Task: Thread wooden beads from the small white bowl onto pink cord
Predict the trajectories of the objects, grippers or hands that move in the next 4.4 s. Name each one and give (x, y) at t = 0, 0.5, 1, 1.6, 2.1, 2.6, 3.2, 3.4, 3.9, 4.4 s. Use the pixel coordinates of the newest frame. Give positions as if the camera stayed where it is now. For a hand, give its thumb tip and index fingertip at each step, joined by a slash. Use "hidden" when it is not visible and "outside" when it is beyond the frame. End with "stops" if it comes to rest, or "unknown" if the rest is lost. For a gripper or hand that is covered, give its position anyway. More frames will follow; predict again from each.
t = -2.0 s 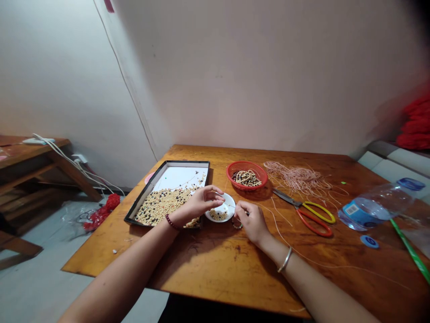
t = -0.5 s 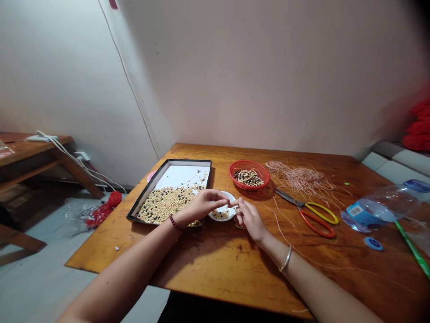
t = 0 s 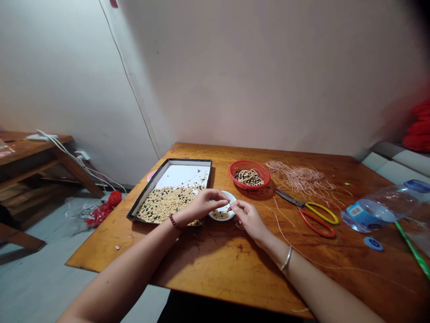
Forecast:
left hand: (229, 204)/(229, 204) (189, 198)/(192, 197) (197, 197)/(198, 197) (198, 193)/(197, 197) (204, 192)/(204, 193) (219, 205)/(220, 205) (224, 205)/(222, 206) stops

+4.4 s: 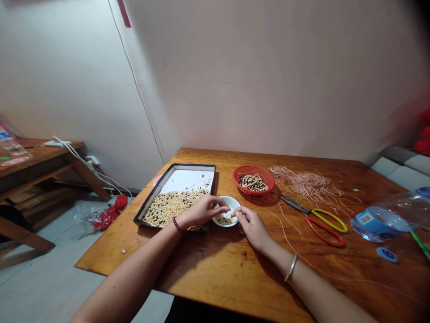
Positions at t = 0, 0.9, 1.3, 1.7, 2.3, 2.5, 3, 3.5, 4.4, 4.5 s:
left hand: (231, 210)/(228, 213) (231, 199)/(231, 201) (240, 219)/(234, 218) (238, 219)/(231, 213) (233, 217)/(230, 216) (231, 215)/(230, 216) (230, 209)/(233, 208) (233, 202)/(231, 202) (229, 199)/(226, 202) (228, 198)/(225, 201)
right hand: (235, 212)/(234, 219) (246, 201)/(238, 206) (240, 206)/(238, 208) (238, 208)/(234, 209) (248, 204)/(245, 209) (248, 201)/(249, 210) (235, 211)/(234, 218) (235, 210)/(233, 218) (236, 207)/(236, 219) (236, 207)/(236, 219)

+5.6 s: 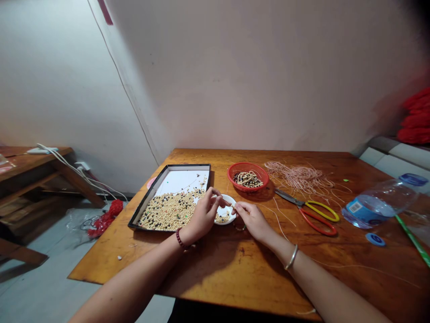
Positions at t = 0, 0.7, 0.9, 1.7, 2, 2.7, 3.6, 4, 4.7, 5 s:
left hand: (223, 198)/(221, 200) (224, 199)/(223, 201) (225, 200)/(224, 203) (221, 195)/(220, 199) (218, 192)/(217, 196) (213, 187)/(211, 192) (208, 184)/(207, 190) (208, 185)/(208, 190) (218, 190)/(214, 193) (221, 193)/(212, 197)

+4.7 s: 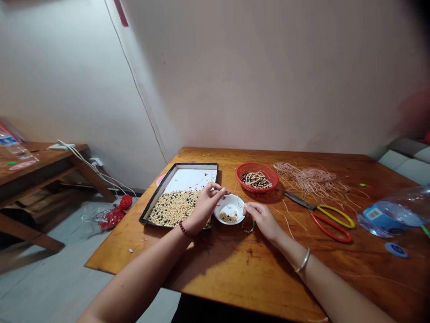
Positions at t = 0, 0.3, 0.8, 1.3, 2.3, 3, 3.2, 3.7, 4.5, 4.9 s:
left hand: (227, 189)/(223, 192) (230, 192)/(221, 196) (233, 194)/(224, 196) (238, 200)/(230, 199) (241, 207)/(242, 209) (236, 204)/(235, 204) (243, 210)/(241, 209) (245, 213)/(239, 218) (248, 214)/(244, 209) (244, 207)/(239, 213)
right hand: (244, 205)/(245, 216) (243, 206)/(243, 216) (244, 204)/(239, 214) (247, 202)/(244, 204) (246, 202)/(245, 207) (243, 205)/(242, 210) (242, 207)/(242, 212) (252, 203)/(253, 209) (252, 200)/(244, 208) (248, 202)/(243, 206)

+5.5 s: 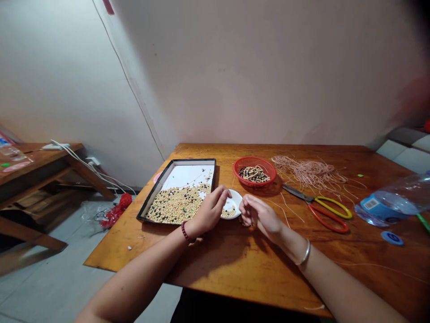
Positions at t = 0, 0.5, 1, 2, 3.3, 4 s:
left hand: (229, 192)/(231, 200) (239, 200)/(238, 202) (233, 195)/(230, 190) (222, 196)/(222, 196) (202, 198)/(203, 200) (221, 190)/(220, 193)
right hand: (245, 197)/(247, 207) (238, 201)/(235, 201) (241, 199)/(240, 202) (259, 191)/(256, 192) (240, 202)/(237, 201) (235, 207)/(234, 207)

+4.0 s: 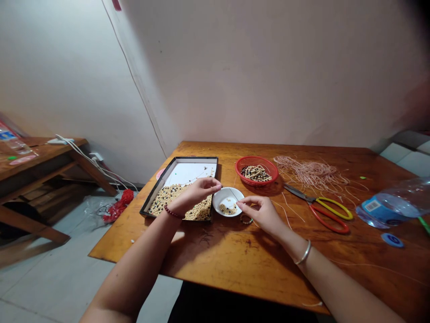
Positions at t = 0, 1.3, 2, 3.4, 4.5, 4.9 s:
left hand: (224, 187)/(222, 190) (228, 191)/(227, 197) (229, 191)/(227, 198) (228, 196)/(228, 195) (230, 198)/(230, 198) (230, 197)/(231, 199)
right hand: (236, 204)/(236, 205) (235, 208)/(235, 211) (236, 209)/(235, 210) (235, 208)/(235, 210) (239, 211)/(242, 215) (240, 210)/(243, 214)

